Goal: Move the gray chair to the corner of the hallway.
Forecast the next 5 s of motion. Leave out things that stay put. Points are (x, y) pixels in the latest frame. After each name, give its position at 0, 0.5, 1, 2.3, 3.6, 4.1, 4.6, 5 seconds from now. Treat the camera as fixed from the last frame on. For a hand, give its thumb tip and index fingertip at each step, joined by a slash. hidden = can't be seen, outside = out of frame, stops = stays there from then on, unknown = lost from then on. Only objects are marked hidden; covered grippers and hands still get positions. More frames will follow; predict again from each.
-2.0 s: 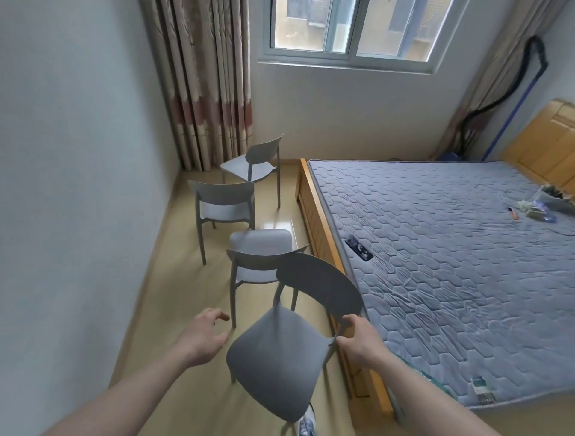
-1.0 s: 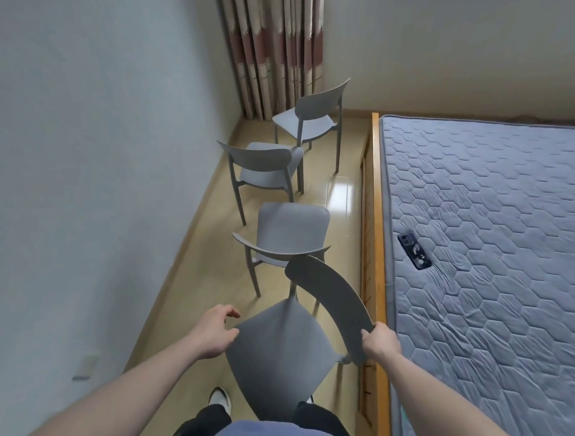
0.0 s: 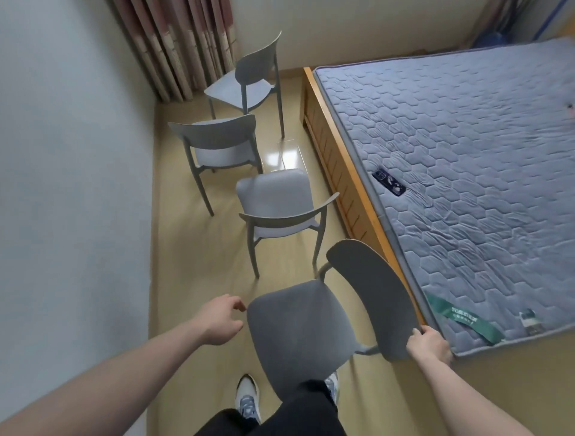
gray plastic chair: (319, 328) (316, 358) (320, 400) (279, 419) outside outside outside hidden
left hand: (241, 319)/(246, 306) (302, 410)/(304, 391) outside outside outside outside outside unknown
right hand: (418, 333)/(422, 333) (407, 428)/(406, 429) outside outside outside outside unknown

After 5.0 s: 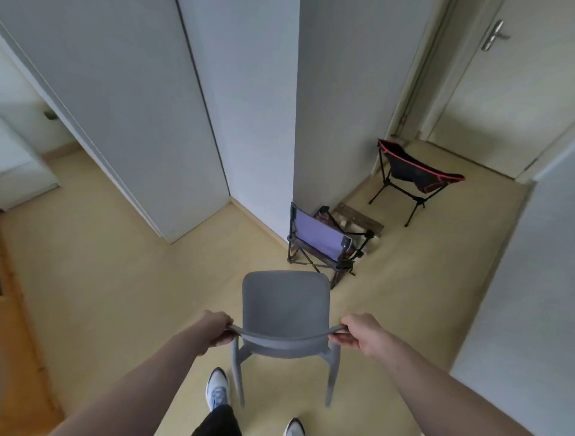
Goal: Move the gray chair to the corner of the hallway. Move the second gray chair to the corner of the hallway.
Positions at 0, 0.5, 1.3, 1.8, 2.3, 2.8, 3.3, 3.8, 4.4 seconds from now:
gray plastic chair: (286, 321) (250, 282) (215, 212) (211, 198) (214, 198) stops
left hand: (228, 323)/(230, 327) (189, 280)/(190, 283) (167, 210)/(170, 210) (179, 193)/(181, 191) (189, 195)/(184, 199) (197, 194)/(192, 199) (196, 200)/(194, 207) (178, 234)/(177, 233) (119, 386)/(100, 385)
right hand: (342, 329)/(336, 331) (288, 264)/(282, 265) (244, 182)/(239, 183) (238, 166)/(236, 169) (245, 166)/(243, 166) (248, 166)/(247, 166) (253, 174)/(250, 174) (227, 196)/(222, 201) (133, 286)/(123, 287)

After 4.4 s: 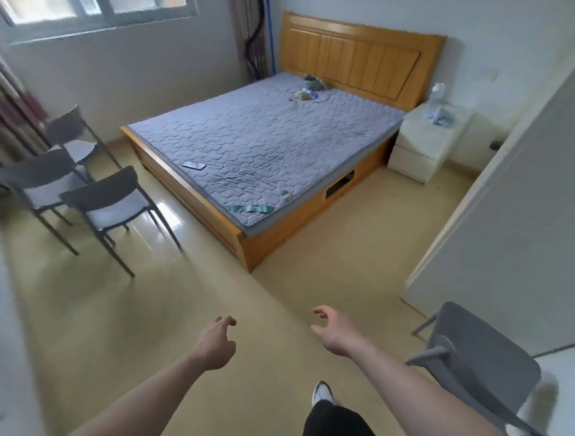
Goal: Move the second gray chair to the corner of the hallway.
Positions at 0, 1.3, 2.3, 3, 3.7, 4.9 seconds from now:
left hand: (228, 342)/(234, 323) (24, 305)/(24, 297) (10, 218)/(12, 214) (44, 182)/(46, 183) (64, 181)/(60, 189) (68, 181)/(67, 184)
right hand: (313, 326)/(313, 312) (95, 236)/(99, 227) (71, 182)/(78, 179) (100, 159)/(106, 157) (110, 161)/(119, 160) (123, 160)/(130, 164)

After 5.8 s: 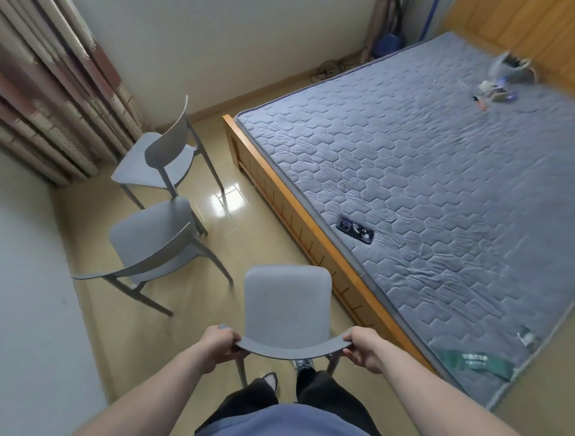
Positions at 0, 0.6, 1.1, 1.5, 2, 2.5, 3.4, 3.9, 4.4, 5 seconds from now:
gray plastic chair: (287, 316) (321, 392) outside outside outside outside hidden hidden hidden hidden
left hand: (236, 341)/(232, 336) (262, 406)/(265, 404) outside outside outside outside unknown
right hand: (345, 344)/(340, 346) outside outside outside unknown

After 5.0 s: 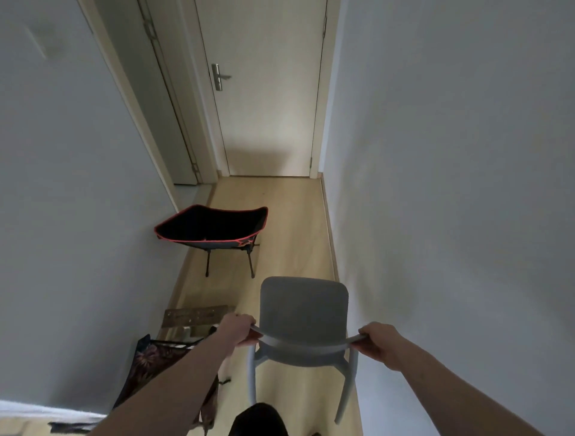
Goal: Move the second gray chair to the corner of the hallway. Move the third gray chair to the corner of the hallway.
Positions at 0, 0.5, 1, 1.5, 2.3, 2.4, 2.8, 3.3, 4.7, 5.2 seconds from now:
gray plastic chair: (304, 326) (298, 254) (292, 233) (295, 227) (301, 256) (301, 256) hidden hidden hidden hidden
left hand: (254, 323)/(253, 323) (257, 255)/(259, 259) (262, 241)/(259, 246) (267, 238)/(265, 243) (327, 375)/(324, 372) (341, 432)/(339, 430) outside unknown
right hand: (363, 335)/(357, 338) (341, 272)/(337, 274) (326, 252)/(324, 254) (322, 249)/(331, 248) outside outside outside unknown

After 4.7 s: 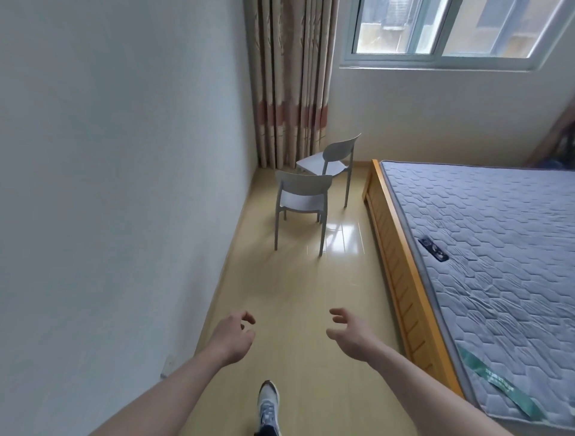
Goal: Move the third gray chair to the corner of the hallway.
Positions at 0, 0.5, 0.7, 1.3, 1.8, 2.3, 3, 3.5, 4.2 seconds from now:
gray plastic chair: (303, 195) (303, 195) (303, 195) (303, 195) (303, 195) (304, 194) (302, 195) (297, 202) (297, 258)
left hand: (253, 328)/(256, 322) (268, 236)/(269, 233) (275, 216)/(276, 214) (288, 177)/(288, 176) (284, 165)/(281, 167) (280, 167)/(272, 173) (283, 170)/(282, 172) (298, 179)/(297, 182) (332, 239)/(333, 238)
right hand: (328, 332)/(330, 313) (333, 251)/(337, 243) (334, 228)/(338, 221) (341, 179)/(342, 177) (327, 162)/(331, 166) (322, 170)/(330, 176) (329, 170)/(332, 174) (333, 161)/(332, 163) (315, 190)/(317, 190)

